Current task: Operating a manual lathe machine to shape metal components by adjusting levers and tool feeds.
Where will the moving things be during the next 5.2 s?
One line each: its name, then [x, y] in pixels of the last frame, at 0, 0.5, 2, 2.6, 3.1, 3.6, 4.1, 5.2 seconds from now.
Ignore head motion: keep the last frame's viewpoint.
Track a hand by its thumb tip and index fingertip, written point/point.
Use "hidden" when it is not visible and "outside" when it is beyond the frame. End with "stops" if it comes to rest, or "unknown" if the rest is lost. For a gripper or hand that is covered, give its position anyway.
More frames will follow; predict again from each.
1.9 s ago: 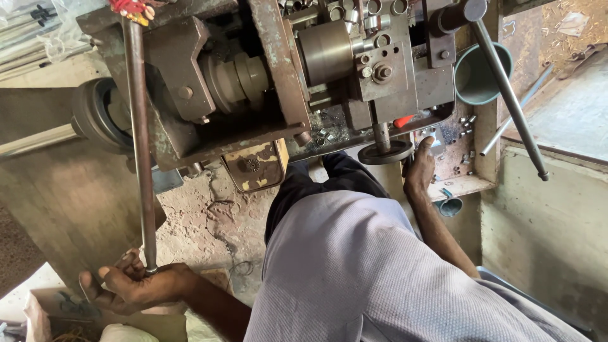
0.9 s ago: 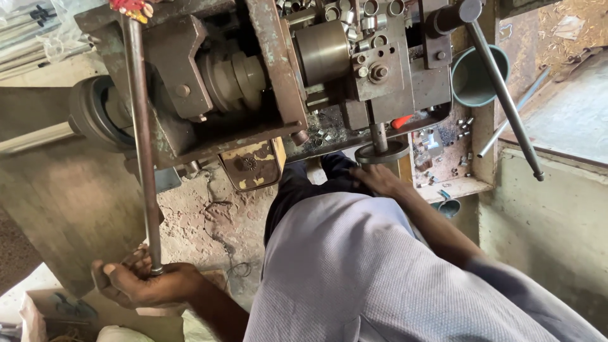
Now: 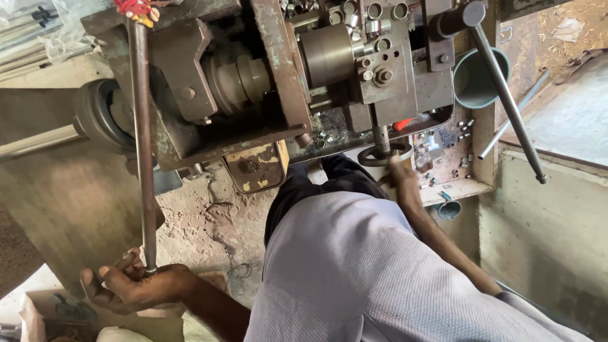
left hand: [100, 274]/[87, 263] [103, 276]/[91, 265] [97, 271]/[84, 264] [120, 267]/[100, 269] [104, 275]/[92, 264] [106, 276]/[98, 263] [125, 257]/[104, 262] [96, 275]/[88, 262]
right hand: [386, 166]/[380, 173] [432, 144]/[411, 167] [362, 172]/[364, 178] [404, 153]/[392, 171] [429, 144]/[408, 170] [396, 154]/[386, 172] [378, 172]/[374, 182] [412, 153]/[396, 171]

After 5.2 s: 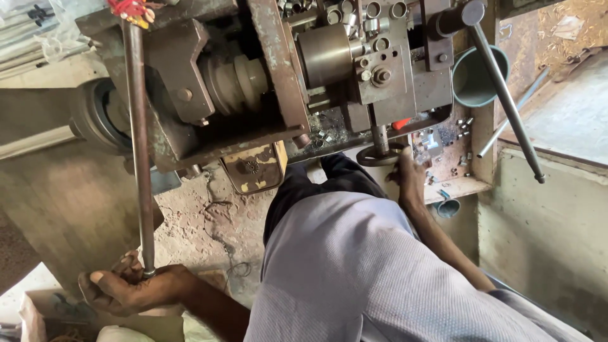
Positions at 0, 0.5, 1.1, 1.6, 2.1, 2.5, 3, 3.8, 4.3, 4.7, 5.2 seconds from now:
left hand: [91, 280]/[83, 266] [92, 277]/[85, 267] [125, 264]/[104, 275] [126, 260]/[103, 278] [87, 280]/[78, 271] [89, 280]/[83, 267] [90, 276]/[85, 265] [117, 267]/[97, 270] [129, 273]/[111, 263] [93, 273]/[79, 269] [99, 271]/[83, 268]
right hand: [409, 151]/[394, 169] [429, 140]/[408, 165] [369, 156]/[370, 165] [351, 169]/[357, 176] [375, 173]/[373, 175] [369, 169]/[365, 170] [428, 141]/[402, 163] [361, 157]/[364, 165] [367, 156]/[363, 154] [389, 168]/[386, 166] [412, 146]/[393, 159]

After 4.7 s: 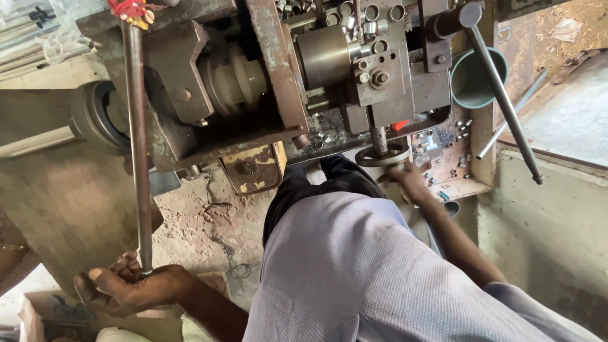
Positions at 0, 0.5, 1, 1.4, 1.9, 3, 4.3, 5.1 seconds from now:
left hand: [93, 273]/[80, 268] [100, 270]/[84, 268] [101, 271]/[88, 268] [124, 264]/[100, 274] [128, 267]/[104, 280] [91, 285]/[89, 270] [99, 284]/[95, 264] [92, 275]/[75, 268]
right hand: [389, 171]/[386, 169] [411, 149]/[393, 162] [425, 139]/[403, 167] [370, 158]/[371, 175] [366, 174]/[368, 183] [414, 148]/[394, 166] [394, 171]/[389, 180] [390, 159]/[390, 149]

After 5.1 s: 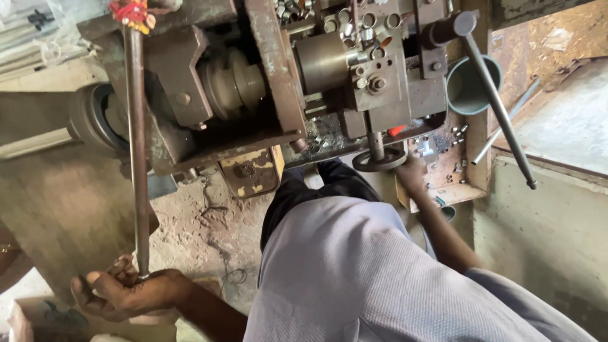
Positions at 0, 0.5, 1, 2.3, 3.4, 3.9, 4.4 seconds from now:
long steel lever with red thread: [138, 152] [143, 152] [139, 154] [140, 151] [144, 155] [148, 152] [157, 152]
left hand: [92, 278]/[75, 271] [99, 276]/[90, 266] [96, 278]/[85, 269] [88, 280]/[80, 268] [112, 280]/[96, 271] [120, 274]/[105, 270] [116, 276]/[121, 262]
right hand: [389, 164]/[389, 155] [416, 151]/[394, 162] [424, 148]/[404, 168] [356, 168]/[362, 172] [427, 148]/[409, 172] [363, 170]/[368, 178] [368, 176]/[363, 177]

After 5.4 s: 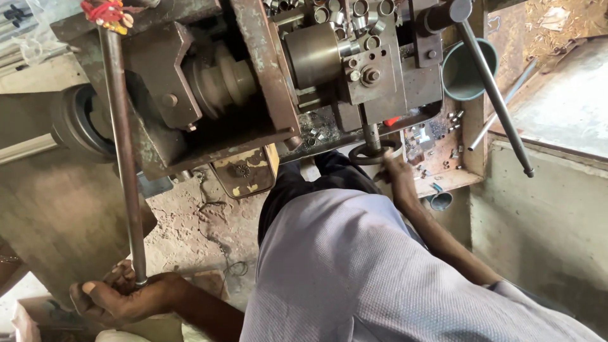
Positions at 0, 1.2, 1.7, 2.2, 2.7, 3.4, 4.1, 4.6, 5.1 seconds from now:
long steel lever with red thread: [124, 154] [130, 162] [142, 154] [117, 149] [126, 153] [122, 152] [130, 151] [123, 148] [127, 153]
left hand: [93, 286]/[81, 277] [115, 273]/[87, 291] [126, 285]/[105, 282] [99, 285]/[82, 281] [85, 296]/[82, 278] [98, 280]/[88, 281] [121, 268]/[96, 284] [101, 276]/[84, 275] [110, 272]/[92, 274]
right hand: [379, 161]/[375, 168] [380, 160]/[377, 158] [375, 161]/[365, 157] [380, 152]/[381, 145] [417, 139]/[395, 155] [413, 138]/[398, 164] [356, 167]/[359, 173] [368, 167]/[368, 161] [392, 152]/[382, 167]

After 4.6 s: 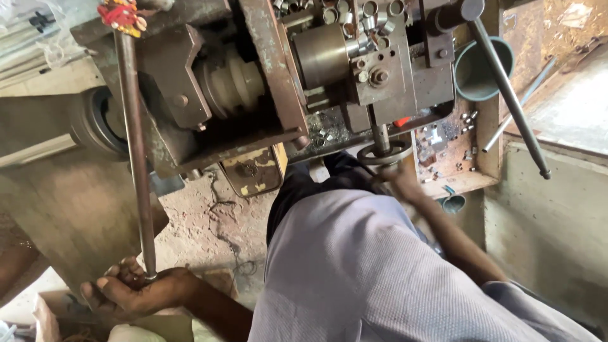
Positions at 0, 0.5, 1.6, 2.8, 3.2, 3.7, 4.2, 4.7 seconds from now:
long steel lever with red thread: [137, 152] [141, 156] [139, 156] [137, 152] [139, 155] [142, 156] [138, 155] [149, 148]
left hand: [115, 276]/[99, 274] [123, 272]/[107, 274] [118, 268]/[95, 279] [104, 284]/[93, 276] [120, 278]/[103, 277] [115, 279]/[101, 275] [122, 274]/[98, 288] [140, 275]/[106, 292]
right hand: [376, 170]/[377, 164] [401, 156]/[391, 170] [358, 163]/[365, 172] [377, 159]/[374, 155] [422, 141]/[398, 149] [435, 140]/[417, 161] [360, 160]/[363, 165] [377, 159]/[371, 155]

